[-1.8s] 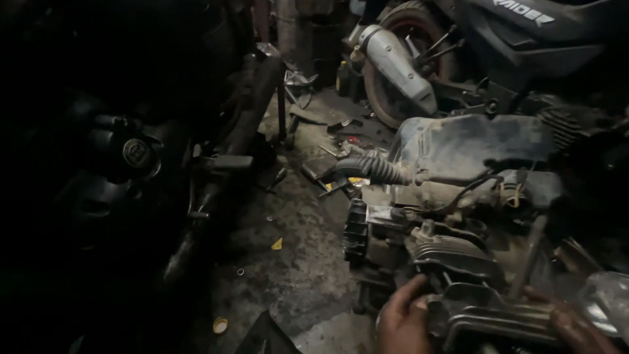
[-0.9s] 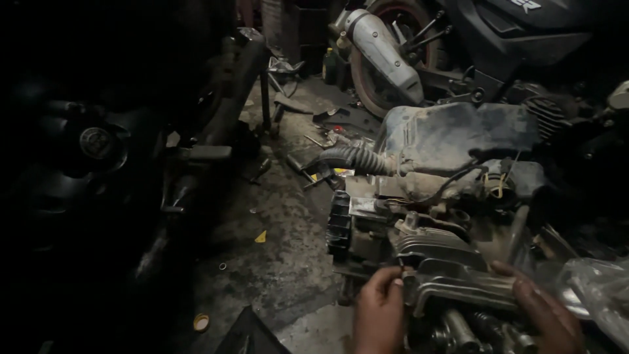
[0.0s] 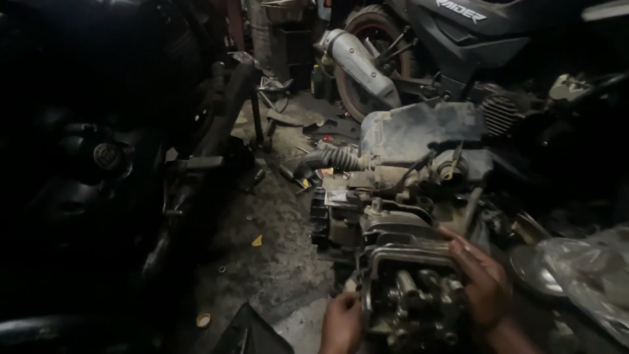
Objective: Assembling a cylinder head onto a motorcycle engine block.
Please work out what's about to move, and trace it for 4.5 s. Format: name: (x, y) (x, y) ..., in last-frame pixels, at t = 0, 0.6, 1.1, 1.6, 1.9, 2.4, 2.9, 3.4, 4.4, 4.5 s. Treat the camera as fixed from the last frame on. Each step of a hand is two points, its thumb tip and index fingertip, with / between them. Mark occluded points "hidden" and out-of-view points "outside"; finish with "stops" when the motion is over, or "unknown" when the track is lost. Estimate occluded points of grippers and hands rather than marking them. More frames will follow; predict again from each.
left hand: (355, 299)/(356, 300) (373, 308)/(377, 292) (361, 287)/(376, 281) (367, 306)/(380, 285) (371, 300)/(377, 285) (370, 294)/(372, 281) (367, 300)/(372, 279) (352, 294)/(364, 285) (352, 286)/(353, 286) (352, 287)/(355, 283)
right hand: (459, 243)/(439, 231) (461, 244)/(444, 231) (460, 244)/(445, 228) (459, 248)/(442, 232) (456, 248)/(439, 232) (454, 249)/(437, 233) (454, 248)/(437, 232) (451, 245)/(436, 230) (446, 244)/(438, 238) (446, 243)/(433, 247)

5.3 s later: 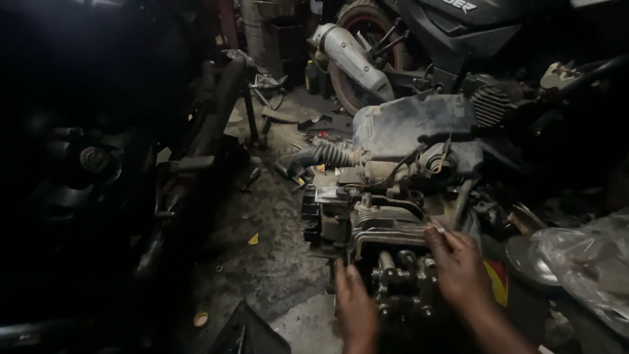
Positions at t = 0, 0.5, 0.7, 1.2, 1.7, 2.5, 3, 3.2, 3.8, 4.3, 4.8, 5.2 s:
finned metal cylinder head with rocker arms: (395, 269) (393, 263) (393, 265) (397, 260) (397, 255) (395, 253) (393, 256) (393, 258) (395, 259) (394, 259) (389, 259) (384, 262)
left hand: (350, 266)/(338, 260) (355, 298)/(348, 266) (366, 302)/(356, 267) (365, 288)/(355, 280) (364, 268)/(354, 272) (352, 282)/(352, 285) (359, 283)/(356, 282) (365, 284)/(360, 281) (364, 278)/(351, 268) (353, 280)/(339, 261) (356, 276)/(340, 257) (357, 283)/(344, 269)
right hand: (430, 230)/(428, 227) (431, 232)/(431, 224) (429, 235)/(431, 223) (434, 241)/(439, 221) (395, 251)/(398, 220) (396, 254)/(397, 221) (395, 256)/(397, 221) (396, 257)/(397, 222) (397, 258)/(398, 222) (395, 258)/(395, 222) stops

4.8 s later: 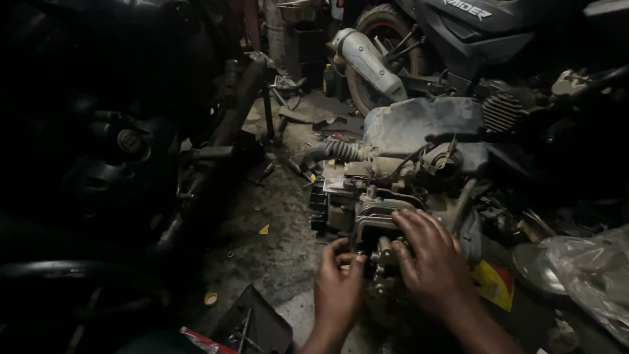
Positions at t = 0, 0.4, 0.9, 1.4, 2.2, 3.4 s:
left hand: (361, 260)/(347, 243) (361, 267)/(350, 254) (368, 267)/(342, 225) (368, 267)/(350, 233) (376, 292)/(365, 248) (370, 244)/(337, 223)
right hand: (396, 245)/(399, 211) (395, 243)/(397, 212) (396, 241)/(398, 210) (396, 242)/(398, 211) (394, 241)/(396, 211) (439, 227)/(434, 225)

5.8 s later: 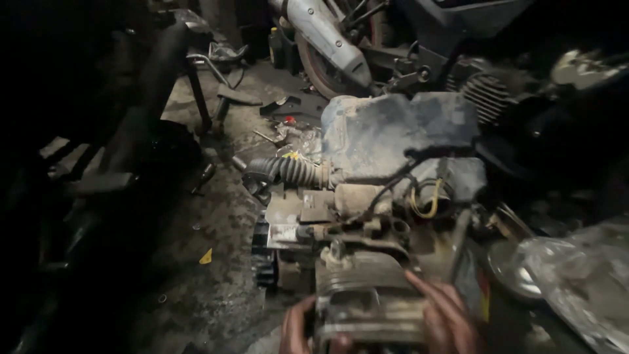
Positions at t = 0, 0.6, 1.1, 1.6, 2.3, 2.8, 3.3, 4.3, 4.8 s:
finned metal cylinder head with rocker arms: (374, 328) outside outside (388, 345) outside outside (371, 321) outside outside
left hand: (344, 323)/(315, 298) (351, 340)/(313, 308) (348, 326)/(313, 299) (362, 327)/(321, 298) (348, 341)/(314, 293) (346, 343)/(343, 302) (334, 341)/(339, 304) outside/(305, 295) outside/(314, 296)
right hand: (432, 301)/(417, 279) outside/(452, 340) (505, 348)/(479, 331) unknown

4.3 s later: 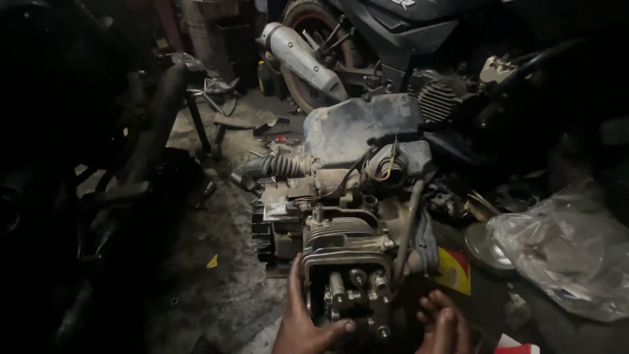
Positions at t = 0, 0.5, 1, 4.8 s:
finned metal cylinder head with rocker arms: (349, 283) (361, 289) (358, 286) hidden
left hand: (351, 319)/(296, 252) (366, 324)/(303, 254) (363, 321)/(301, 251) unknown
right hand: (451, 312)/(443, 300) (474, 322)/(465, 308) (432, 279)/(421, 267) unknown

